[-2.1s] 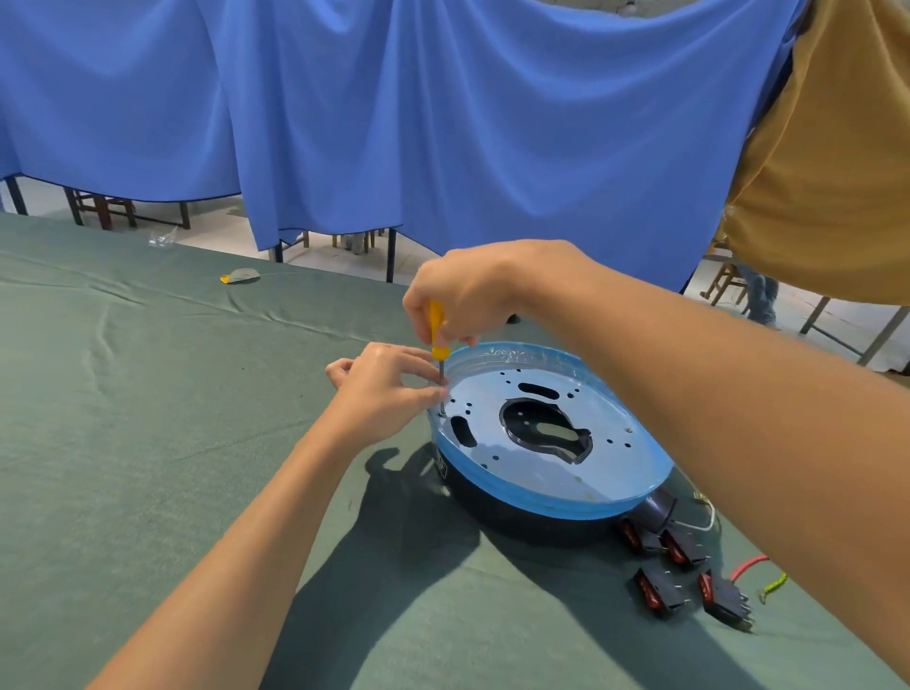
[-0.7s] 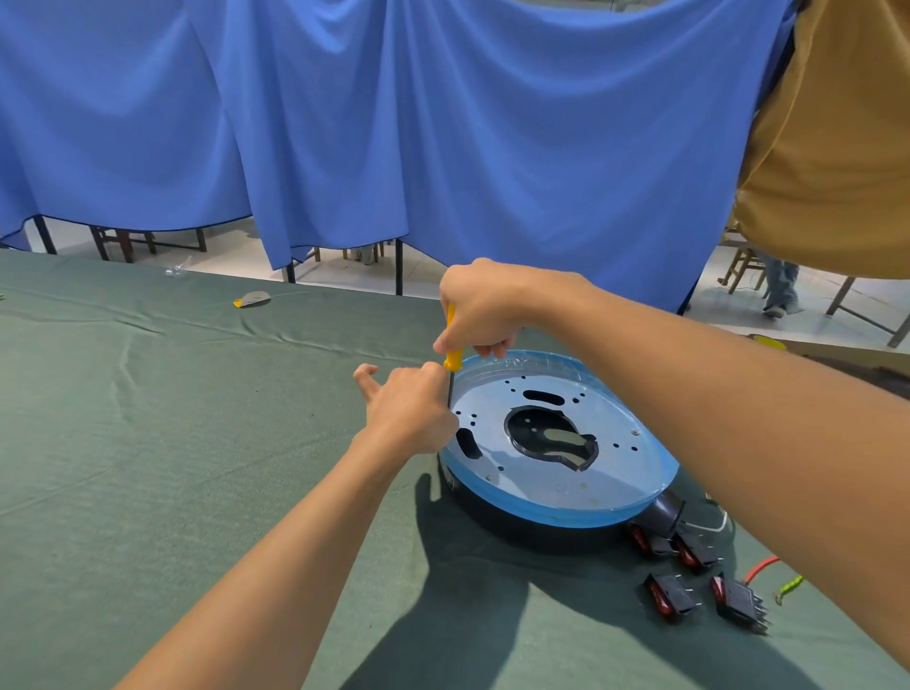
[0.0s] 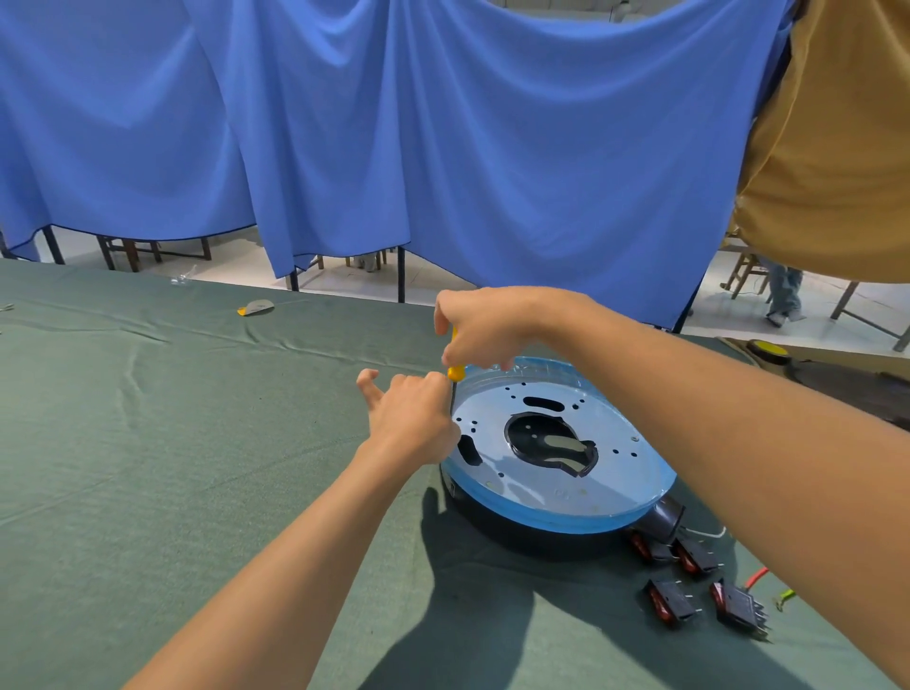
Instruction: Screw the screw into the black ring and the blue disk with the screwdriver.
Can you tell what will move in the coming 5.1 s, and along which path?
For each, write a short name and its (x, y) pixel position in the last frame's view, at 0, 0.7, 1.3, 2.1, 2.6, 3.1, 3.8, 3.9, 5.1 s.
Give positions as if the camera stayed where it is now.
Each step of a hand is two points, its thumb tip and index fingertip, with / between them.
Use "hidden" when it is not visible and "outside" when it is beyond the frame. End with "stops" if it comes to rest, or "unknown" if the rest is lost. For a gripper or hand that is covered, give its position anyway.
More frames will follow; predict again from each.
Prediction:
left hand: (429, 417)/(435, 417) (468, 410)/(457, 417) (456, 409)/(444, 426) (429, 400)/(443, 405) (427, 401)/(440, 402) (466, 400)/(456, 383) (458, 388)/(454, 387) (456, 391)/(457, 391) (454, 391)/(456, 407)
right hand: (453, 349)/(452, 339) (455, 351)/(457, 358) (446, 370)/(453, 368) (442, 362)/(460, 370) (435, 361)/(453, 349) (451, 331)/(460, 335) (427, 331)/(463, 329) (435, 345)/(447, 339) (432, 344)/(448, 341)

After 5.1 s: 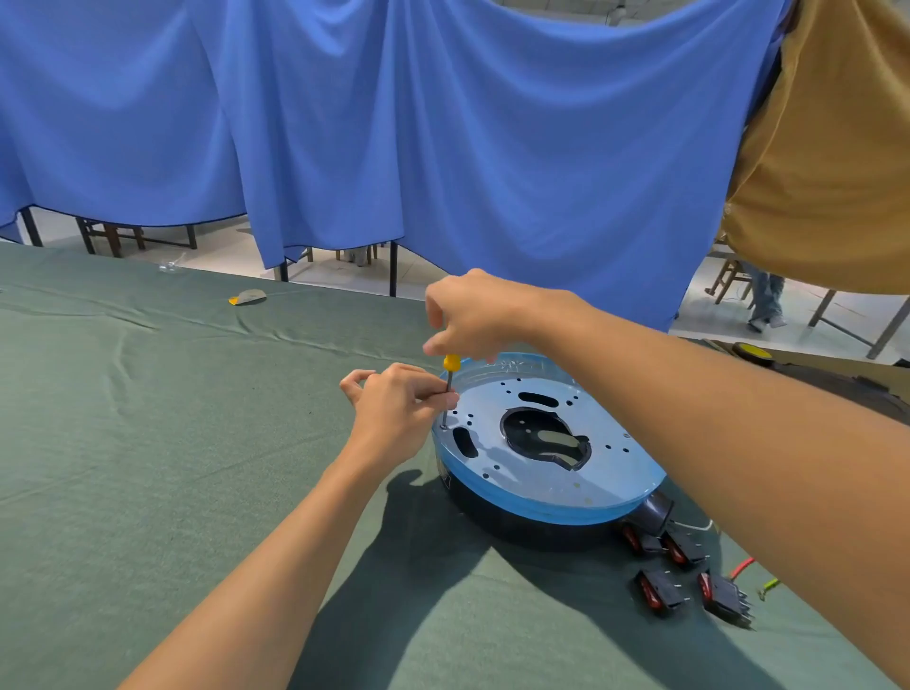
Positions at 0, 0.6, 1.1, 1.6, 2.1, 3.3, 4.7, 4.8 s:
left hand: (452, 384)/(454, 399) (457, 385)/(458, 393) (453, 389)/(451, 399) (451, 383)/(450, 401) (453, 383)/(452, 393) (453, 385)/(445, 387) (425, 387)/(441, 422) (430, 389)/(449, 421)
right hand: (432, 336)/(448, 334) (434, 322)/(465, 323) (422, 335)/(455, 334) (441, 340)/(442, 331) (427, 332)/(458, 323) (422, 332)/(455, 325) (443, 371)/(467, 358) (440, 358)/(468, 353)

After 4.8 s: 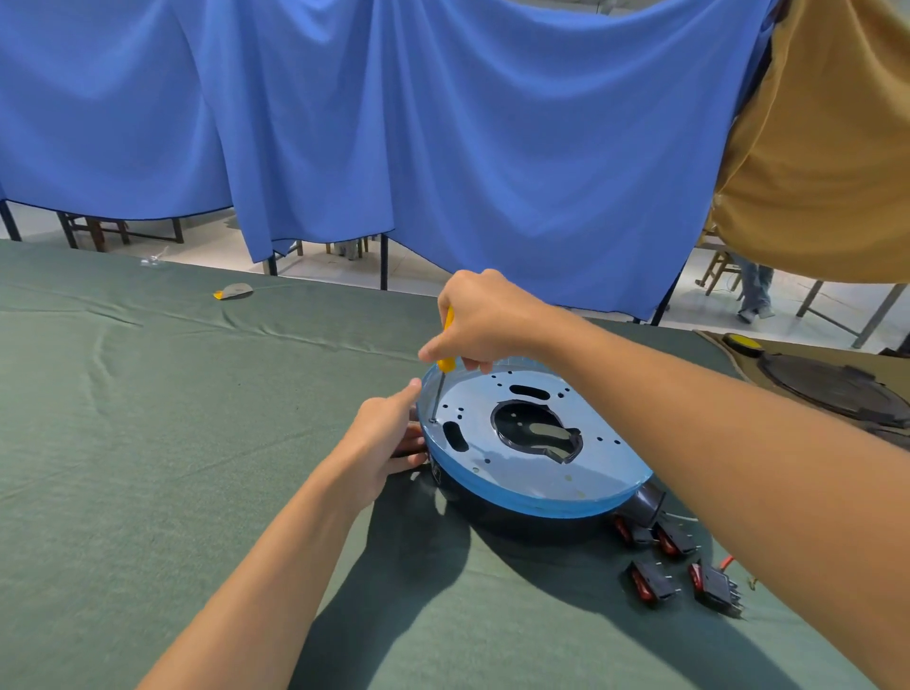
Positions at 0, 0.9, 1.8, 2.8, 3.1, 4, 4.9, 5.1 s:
yellow-handled screwdriver: (445, 363) (454, 341) (460, 351) stops
left hand: (420, 383)/(439, 415) (442, 392)/(443, 400) (440, 399)/(431, 404) stops
right hand: (428, 351)/(457, 346) (417, 326)/(455, 302) (464, 326)/(457, 311) (438, 316)/(472, 320) (455, 319)/(472, 318) (441, 328)/(454, 319) (434, 326)/(457, 324) (449, 321)/(452, 315)

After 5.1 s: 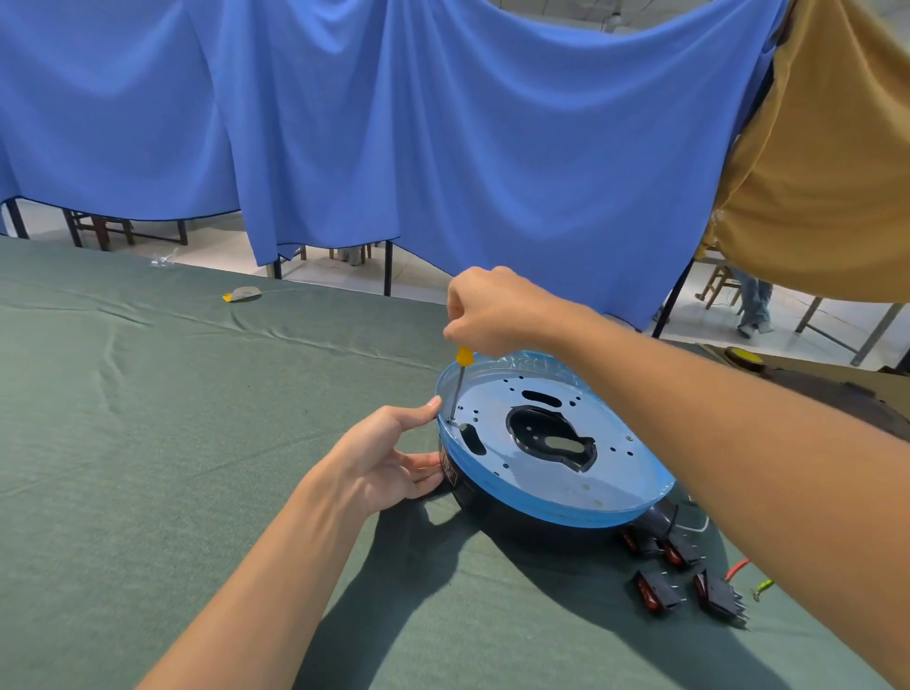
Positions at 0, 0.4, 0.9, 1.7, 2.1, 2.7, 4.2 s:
yellow-handled screwdriver: (464, 357) (465, 358) (463, 362) (457, 378) (456, 370) (448, 382) (450, 378)
left hand: (449, 409)/(441, 414) (450, 408)/(442, 413) (445, 409)/(436, 420) (444, 408)/(446, 399) (469, 406)/(451, 408) (465, 386)/(456, 391) (462, 394)/(453, 389)
right hand: (460, 328)/(462, 323) (448, 328)/(467, 321) (464, 338)/(461, 320) (462, 343)/(463, 348) (438, 349)/(458, 349) (452, 335)/(443, 360) (437, 366)/(454, 370)

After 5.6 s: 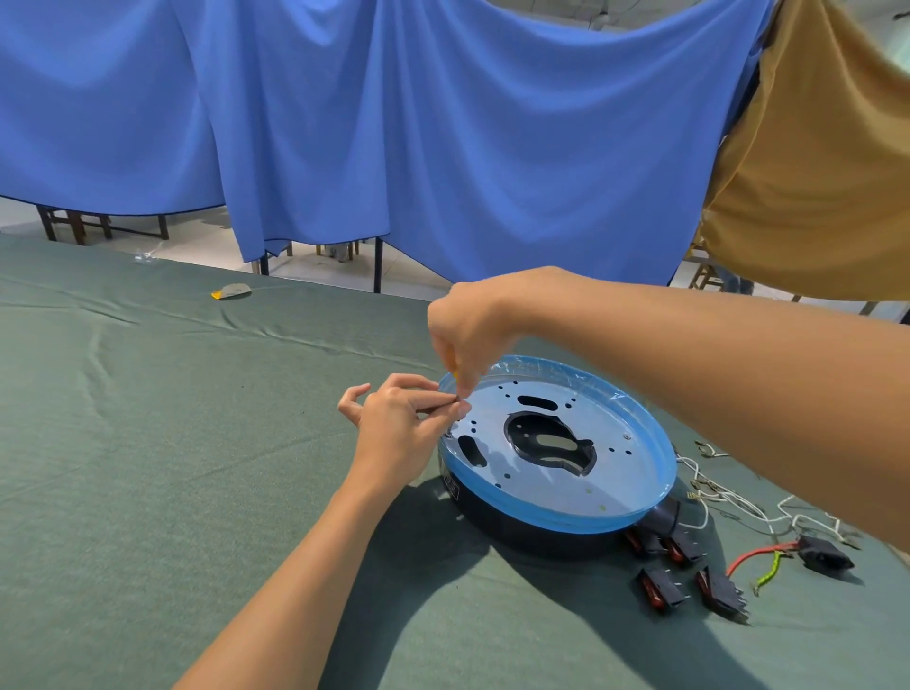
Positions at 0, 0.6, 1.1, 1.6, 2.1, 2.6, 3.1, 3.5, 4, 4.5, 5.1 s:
yellow-handled screwdriver: (462, 393) (467, 369) (457, 379) (464, 380) (463, 381) (451, 376) stops
right hand: (456, 391)/(469, 375) (452, 375)/(467, 379) (443, 360)/(464, 351) (448, 375)/(470, 370) (450, 373)/(472, 368) (445, 350)/(465, 365) (437, 343)/(458, 346) (428, 340)/(462, 346) (435, 341)/(460, 335) (440, 354)/(460, 346) (431, 348)/(462, 340)

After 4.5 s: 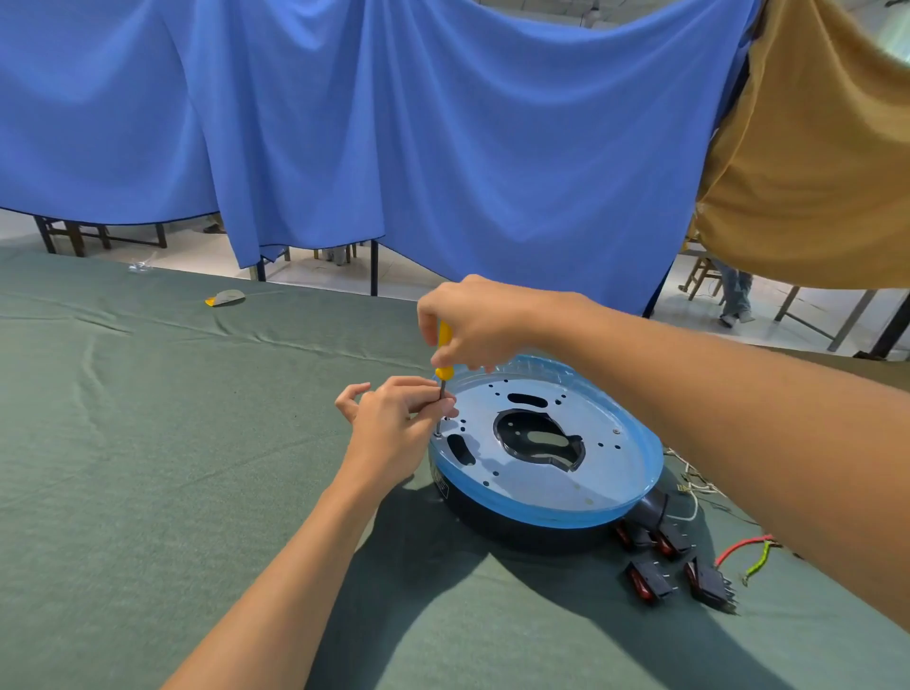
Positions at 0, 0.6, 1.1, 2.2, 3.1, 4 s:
left hand: (446, 392)/(456, 403) (449, 394)/(452, 409) (446, 396)/(455, 409) (454, 404)/(454, 403) (413, 394)/(408, 431) (413, 393)/(416, 431)
right hand: (426, 354)/(446, 346) (417, 349)/(448, 340) (430, 337)/(450, 335) (420, 359)/(426, 342) (426, 359)/(431, 341) (444, 354)/(447, 364)

